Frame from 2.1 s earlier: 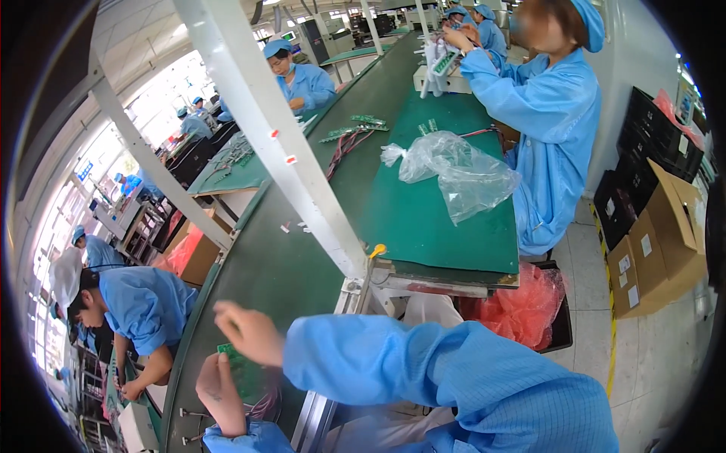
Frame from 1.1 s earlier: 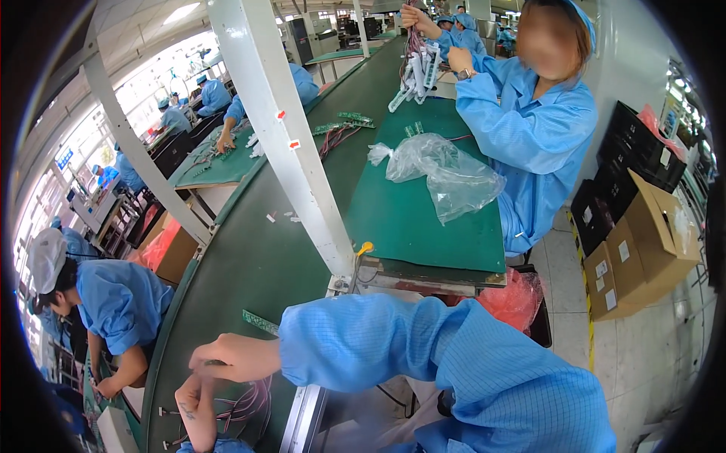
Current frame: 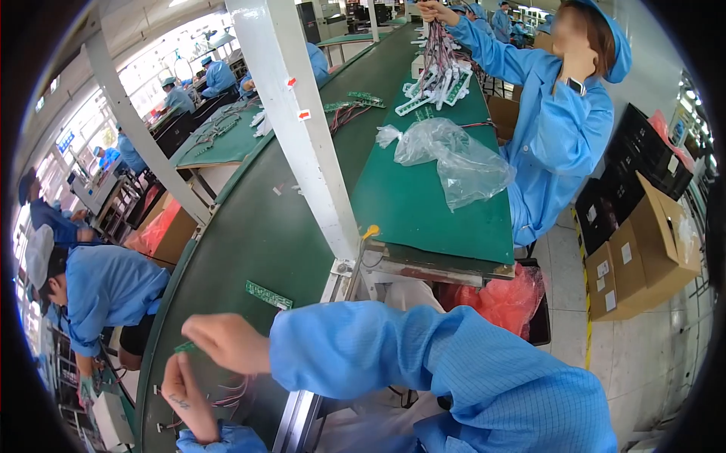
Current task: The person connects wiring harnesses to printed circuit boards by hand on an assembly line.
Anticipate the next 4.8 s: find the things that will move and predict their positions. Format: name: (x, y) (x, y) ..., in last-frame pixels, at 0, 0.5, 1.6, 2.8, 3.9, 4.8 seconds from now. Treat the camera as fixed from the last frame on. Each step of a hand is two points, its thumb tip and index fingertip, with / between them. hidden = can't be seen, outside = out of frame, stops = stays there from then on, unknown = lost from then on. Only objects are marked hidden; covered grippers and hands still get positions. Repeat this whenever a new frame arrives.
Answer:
green circuit board strip with wire harness: (187, 347) (235, 277) stops
green circuit board strip with wire harness: hidden hidden hidden hidden (239, 333) (230, 319)
left hand: (182, 355)/(193, 366) (209, 357)/(207, 352) (191, 351)/(196, 367) (204, 360)/(210, 368) (219, 328)/(214, 343) (219, 317)/(210, 332)
right hand: (196, 337)/(192, 327) (201, 360)/(191, 353) (196, 348)/(198, 344) (206, 360)/(200, 359) (237, 321)/(241, 311) (226, 303)/(236, 289)

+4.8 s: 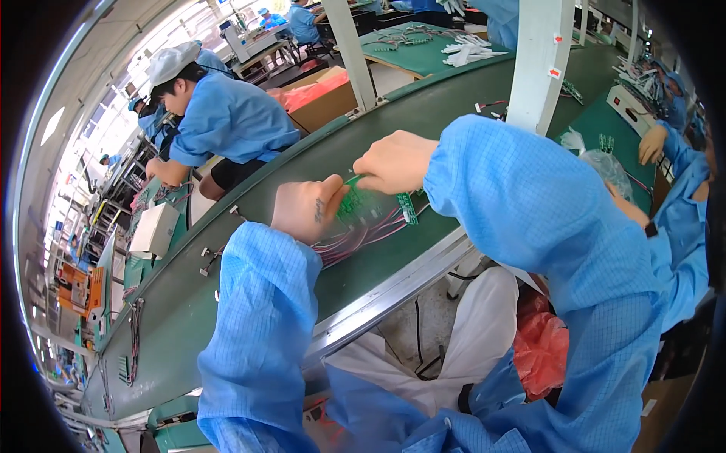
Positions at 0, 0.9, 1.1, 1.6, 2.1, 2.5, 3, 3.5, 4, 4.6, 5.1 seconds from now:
green circuit board strip with wire harness: (406, 207) (406, 207) (406, 207) (406, 207) (406, 207) (406, 207) (406, 207) (425, 219) (435, 225) (434, 183) (432, 158)
green circuit board strip with wire harness: (355, 198) (357, 195) (357, 193) (383, 187) hidden hidden hidden hidden (435, 166) stops
green circuit board strip with wire harness: (348, 204) (359, 201) (359, 199) (357, 189) (364, 192) (370, 194) (377, 197) (375, 173) (383, 157) stops
green circuit board strip with wire harness: (341, 208) (354, 207) (355, 205) (347, 197) (355, 199) (361, 200) (369, 202) (366, 180) (364, 161) stops
left hand: (346, 190)/(328, 198) (345, 185)/(329, 199) (348, 184)/(332, 197) (341, 181)/(329, 187) (340, 195)/(332, 195) (345, 192)/(335, 195) (354, 193)/(347, 195) (361, 174)/(355, 178) (290, 213)/(278, 207) (273, 254)/(266, 238) (261, 259)/(258, 248)
right hand: (362, 182)/(377, 176) (358, 180)/(371, 180) (361, 180)/(373, 181) (381, 163)/(391, 165) (366, 186)/(370, 182) (374, 185)/(379, 184) (383, 190)/(388, 186) (374, 174)/(381, 171) (433, 221)/(436, 201) (467, 291)/(468, 280) (552, 318)/(565, 271)

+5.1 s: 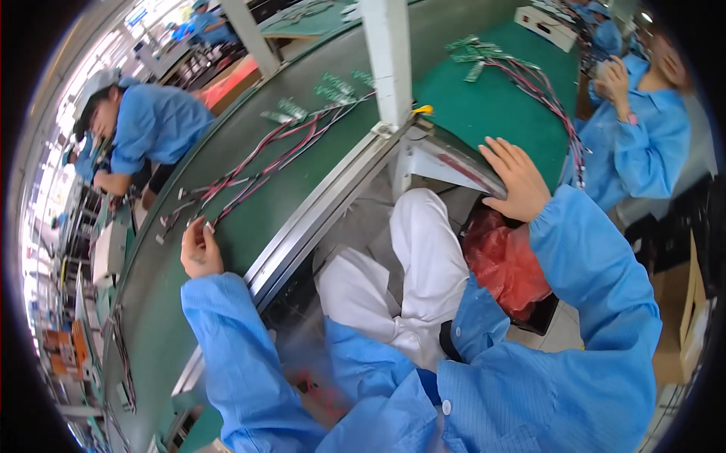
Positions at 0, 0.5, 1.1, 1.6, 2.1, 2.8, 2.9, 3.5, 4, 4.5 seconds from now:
left hand: (205, 225)/(201, 216) (207, 227)/(204, 218) (215, 223)/(212, 213) (211, 257)/(198, 241) (217, 305)/(197, 285) (217, 308)/(200, 286) (216, 309)/(200, 288) (213, 310)/(204, 288) (216, 318)/(209, 296) (226, 298)/(217, 283)
right hand: (494, 198)/(486, 147) (501, 192)/(487, 149) (501, 193)/(493, 153) (494, 197)/(489, 159) (492, 202)/(486, 161) (494, 200)/(487, 158) (495, 201)/(487, 160) (494, 203)/(487, 159) (494, 207)/(489, 165) (488, 210)/(482, 165)

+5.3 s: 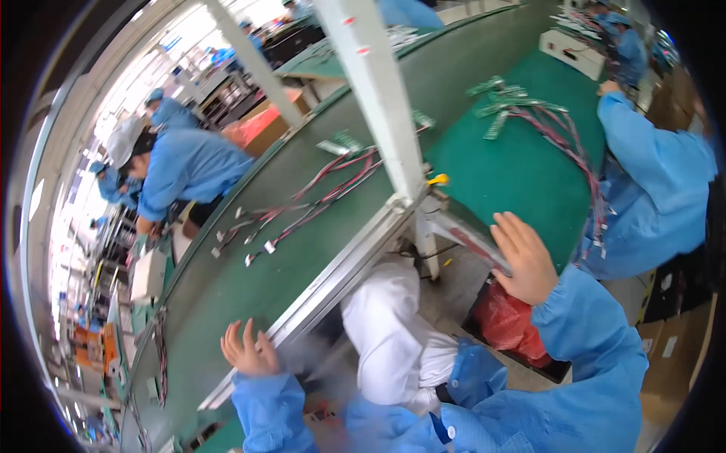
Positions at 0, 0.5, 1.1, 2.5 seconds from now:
left hand: (258, 334)/(249, 319) (241, 262)/(228, 250) (197, 299)/(187, 296) (197, 310)/(192, 308)
right hand: (503, 270)/(499, 228) (509, 271)/(502, 231) (328, 280)/(294, 260) (243, 276)/(235, 266)

